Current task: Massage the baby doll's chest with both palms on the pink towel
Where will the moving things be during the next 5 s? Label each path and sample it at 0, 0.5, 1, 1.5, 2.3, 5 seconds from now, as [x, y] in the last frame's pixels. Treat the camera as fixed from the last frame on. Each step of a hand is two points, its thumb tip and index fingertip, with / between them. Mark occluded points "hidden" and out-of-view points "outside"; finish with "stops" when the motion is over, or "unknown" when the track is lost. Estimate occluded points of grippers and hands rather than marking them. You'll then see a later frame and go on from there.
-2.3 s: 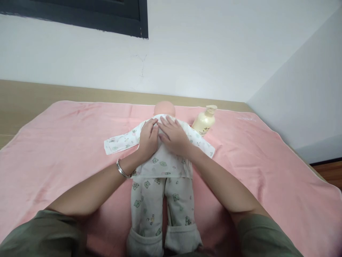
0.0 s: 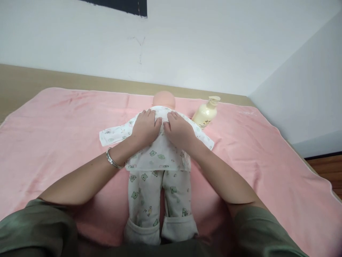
left hand: [160, 119]/[159, 120] [158, 117]/[160, 114] [159, 119]/[157, 111] [158, 116]/[159, 119] [160, 122]/[159, 125] unknown
right hand: [166, 122]/[167, 117] [163, 126]/[164, 117] [165, 121]/[166, 109] [163, 125]/[165, 116] [168, 121]/[169, 116] unknown

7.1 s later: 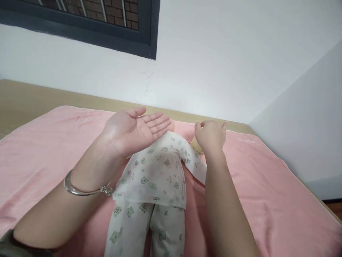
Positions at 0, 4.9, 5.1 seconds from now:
left hand: [146, 112]/[159, 114] [150, 132]/[155, 134] [150, 132]/[156, 135]
right hand: [201, 123]/[197, 131] [155, 148]/[151, 137] [156, 144]/[150, 134]

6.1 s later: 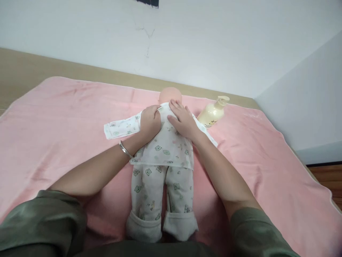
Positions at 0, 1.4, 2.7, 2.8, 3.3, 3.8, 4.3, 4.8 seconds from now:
left hand: [156, 111]/[162, 109] [165, 114]/[167, 112] [164, 112]/[163, 118] [166, 115]/[165, 119] [163, 114]/[164, 117] [165, 114]/[165, 109] [164, 115]/[165, 111] [163, 113]/[163, 117]
right hand: [167, 116]/[167, 103] [172, 121]/[175, 117] [170, 118]/[172, 117] [172, 115]/[173, 113] [167, 124]/[167, 111] [172, 117]/[171, 107] [169, 117]/[171, 107] [168, 127]/[167, 115]

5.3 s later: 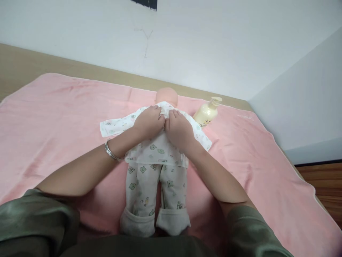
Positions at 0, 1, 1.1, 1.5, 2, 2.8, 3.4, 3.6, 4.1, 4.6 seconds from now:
left hand: [161, 115]/[160, 118] [162, 121]/[161, 129] [162, 121]/[161, 129] [159, 113]/[160, 116] [160, 114]/[161, 115] [159, 112]/[161, 114] [159, 113]/[159, 118] [159, 112]/[159, 118] [163, 120]/[162, 114] [163, 120]/[163, 114]
right hand: [168, 119]/[168, 115] [169, 114]/[171, 111] [168, 115]/[172, 109] [167, 127]/[165, 120] [166, 121]/[166, 118] [165, 118]/[168, 106] [165, 117]/[167, 106] [165, 118]/[166, 111] [169, 114]/[169, 109] [170, 114]/[167, 110]

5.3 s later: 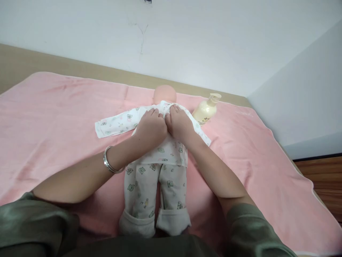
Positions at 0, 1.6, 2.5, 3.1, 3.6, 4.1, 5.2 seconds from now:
left hand: [161, 123]/[161, 129] [157, 113]/[161, 107] unknown
right hand: [168, 112]/[168, 111] [174, 114]/[160, 103] [170, 116]/[163, 107] [162, 117]/[156, 108] [192, 110]/[182, 98] [205, 86]/[208, 76] [203, 93]/[199, 101]

